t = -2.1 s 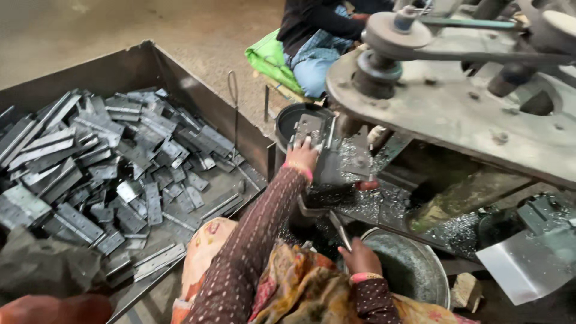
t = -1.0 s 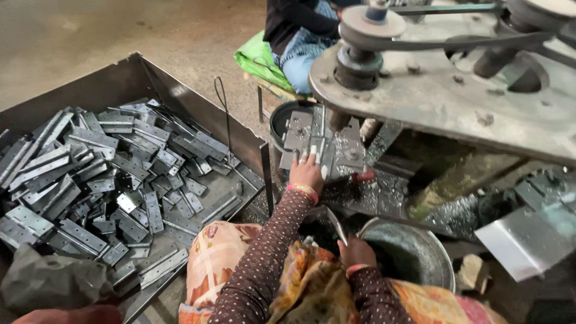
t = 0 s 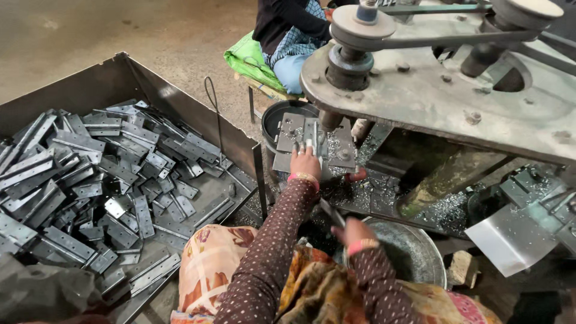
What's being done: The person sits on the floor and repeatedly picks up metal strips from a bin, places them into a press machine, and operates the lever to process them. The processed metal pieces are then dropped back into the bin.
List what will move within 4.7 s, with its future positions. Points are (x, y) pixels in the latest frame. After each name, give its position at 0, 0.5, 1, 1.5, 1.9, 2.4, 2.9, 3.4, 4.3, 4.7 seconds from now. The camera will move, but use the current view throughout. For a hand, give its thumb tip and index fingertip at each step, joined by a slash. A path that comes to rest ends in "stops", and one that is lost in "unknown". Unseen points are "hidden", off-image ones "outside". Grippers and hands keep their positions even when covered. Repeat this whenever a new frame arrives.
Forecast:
metal hinge strip: (312, 138) (310, 134) (311, 136) (323, 178) (315, 147) (318, 151) (316, 152) (317, 136) stops
left hand: (315, 163)/(313, 162) (311, 159)/(309, 158) (313, 164)/(310, 163) (319, 185)/(317, 176) (312, 170)/(309, 163) (318, 171)/(315, 170) (312, 171)/(311, 168) (318, 163)/(314, 166) stops
right hand: (335, 231)/(348, 235) (333, 228)/(348, 230) (337, 221)/(350, 226) (351, 203)/(364, 202) (349, 205)/(360, 206) (337, 216)/(352, 217) (334, 232)/(350, 231) (337, 230)/(350, 229) (332, 239)/(343, 241) (336, 228)/(348, 226)

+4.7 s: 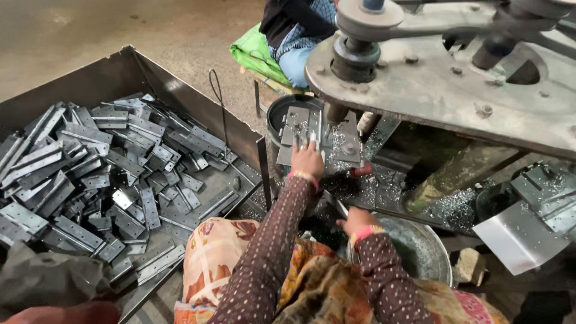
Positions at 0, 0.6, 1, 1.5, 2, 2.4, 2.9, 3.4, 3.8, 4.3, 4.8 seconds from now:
metal hinge strip: (316, 129) (314, 124) (308, 128) (181, 188) hidden hidden hidden hidden hidden hidden hidden
metal hinge strip: hidden hidden hidden hidden (147, 198) (214, 158) (320, 160) (319, 159) (329, 166) (327, 145) (326, 132)
bent metal machine lever: (336, 203) (334, 203) (334, 220) (337, 210) (347, 213) (335, 217) (337, 215) (341, 217) (341, 216) (342, 214) (340, 201)
left hand: (317, 159)/(316, 160) (316, 150)/(311, 148) (317, 154)/(314, 151) (178, 188)/(173, 187) (151, 204)/(140, 202) (213, 166)/(201, 152) (321, 176)/(305, 149) (305, 165)/(302, 158) (326, 192)/(320, 179) (327, 165)/(322, 163) (331, 161)/(321, 162)
right hand: (338, 223)/(350, 222) (338, 223)/(350, 220) (338, 243)/(349, 245) (345, 239)/(360, 237) (351, 240)/(368, 241) (341, 241)/(355, 242) (342, 239)/(355, 238) (345, 239)/(357, 238) (345, 238)/(358, 237) (344, 236)/(353, 237) (345, 225)/(360, 225)

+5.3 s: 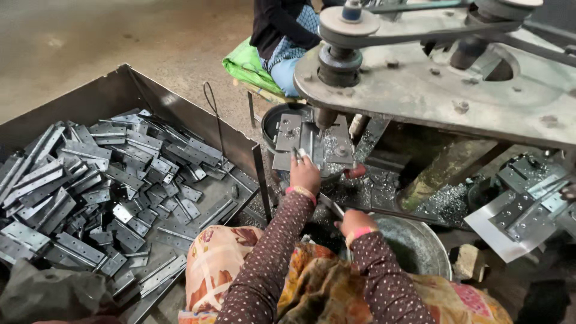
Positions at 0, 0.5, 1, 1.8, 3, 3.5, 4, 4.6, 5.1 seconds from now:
metal hinge strip: (311, 144) (312, 143) (311, 137) (311, 128) (309, 159) (311, 147) (310, 144) (310, 139) (309, 128)
bent metal machine lever: (330, 204) (330, 217) (330, 220) (332, 209) (337, 209) (330, 215) (329, 220) (326, 222) (330, 214)
left hand: (313, 169)/(308, 165) (311, 169)/(309, 169) (315, 163)/(311, 163) (311, 152)/(308, 155) (309, 175)/(301, 171) (307, 174)/(307, 171) (312, 162)/(308, 161) (313, 163)/(310, 160) (310, 156)/(309, 158)
right hand: (335, 222)/(349, 222) (334, 237)/(344, 240) (335, 239)/(345, 240) (335, 226)/(351, 228) (344, 197)/(359, 196) (332, 233)/(343, 225) (335, 239)/(344, 238) (332, 243)/(343, 244) (331, 231)/(344, 234)

